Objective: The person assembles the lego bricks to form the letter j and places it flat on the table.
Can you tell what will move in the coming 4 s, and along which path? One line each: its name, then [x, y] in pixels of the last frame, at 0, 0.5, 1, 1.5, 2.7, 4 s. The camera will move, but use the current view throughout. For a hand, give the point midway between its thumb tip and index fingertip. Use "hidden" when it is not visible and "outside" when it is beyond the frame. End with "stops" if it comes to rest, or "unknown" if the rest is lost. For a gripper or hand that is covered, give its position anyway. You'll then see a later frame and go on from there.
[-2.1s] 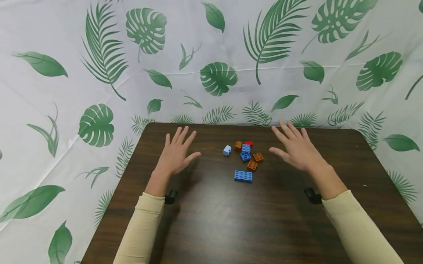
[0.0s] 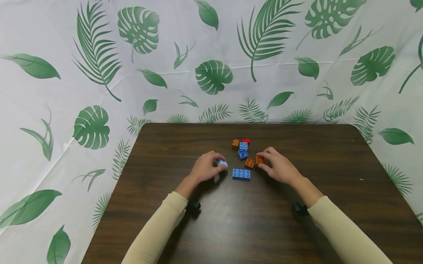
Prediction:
pale blue square lego brick: [222, 164] [229, 168] [233, 169] [234, 170] stops
orange square lego brick: [259, 159] [251, 169] [249, 172] stops
left hand: [228, 163] [232, 170] [236, 171] [238, 172] stops
right hand: [259, 161] [251, 170] stops

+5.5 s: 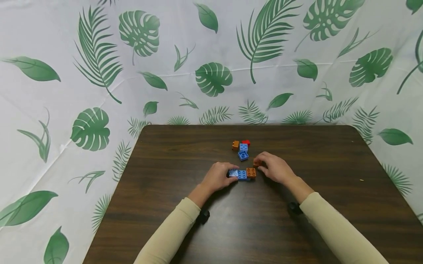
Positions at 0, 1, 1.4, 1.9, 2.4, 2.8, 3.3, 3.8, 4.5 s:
orange square lego brick: [257, 162] [254, 167] [252, 169] stops
right hand: [258, 165] [254, 167] [253, 170] [253, 171] [252, 172] [252, 172] [252, 172] [247, 167] [238, 148]

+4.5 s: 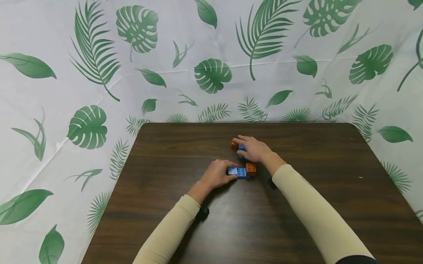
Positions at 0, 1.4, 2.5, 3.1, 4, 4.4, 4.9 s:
orange square lego brick: [235, 144] [250, 137] [252, 163] stops
right hand: [238, 146] [252, 135] [254, 165] [253, 168] stops

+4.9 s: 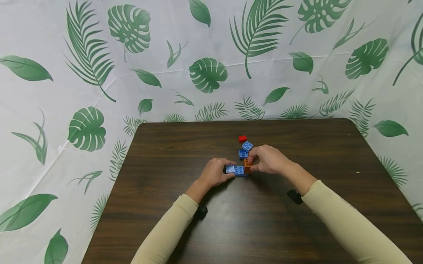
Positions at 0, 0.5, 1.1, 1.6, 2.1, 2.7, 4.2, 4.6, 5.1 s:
blue square lego brick: [243, 154] [243, 154] [243, 154] [248, 155] [253, 156] [257, 152] [250, 161] stops
right hand: [252, 168] [249, 167] [248, 154] [252, 160] [254, 161] [257, 153] [249, 162] stops

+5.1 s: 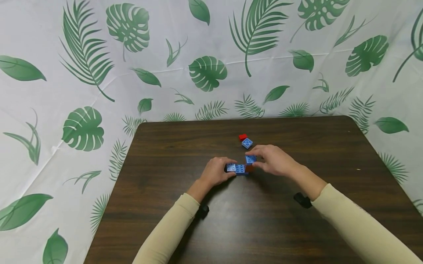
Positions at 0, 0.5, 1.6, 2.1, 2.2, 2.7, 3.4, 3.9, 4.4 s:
right hand: [251, 160] [251, 159] [251, 159] [250, 161] [251, 161] [250, 161] [254, 149] stops

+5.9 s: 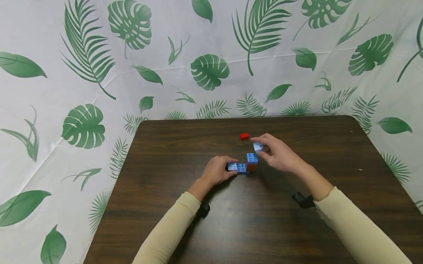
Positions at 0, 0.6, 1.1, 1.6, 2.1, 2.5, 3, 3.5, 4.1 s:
orange square lego brick: [251, 169] [251, 169] [251, 170] [251, 170] [251, 170] [251, 170] [251, 170] [251, 167] [248, 160]
orange square lego brick: [252, 167] [251, 167] [251, 167] [251, 168] [252, 168] [251, 168] [252, 167] [251, 163] [247, 155]
orange square lego brick: [252, 165] [251, 165] [252, 165] [252, 166] [252, 166] [251, 166] [252, 165] [251, 160] [247, 150]
blue square lego brick: [252, 158] [251, 161] [252, 162] [252, 162] [252, 162] [252, 162] [253, 162] [252, 155] [247, 146]
light blue square lego brick: [258, 147] [253, 154] [253, 155] [253, 156] [253, 156] [253, 156] [253, 156] [252, 148] [246, 141]
left hand: [240, 167] [240, 167] [241, 167] [240, 167] [240, 167] [240, 167] [236, 167] [233, 167] [232, 161]
right hand: [256, 147] [253, 155] [255, 157] [254, 158] [254, 158] [254, 156] [255, 162] [255, 160] [253, 154]

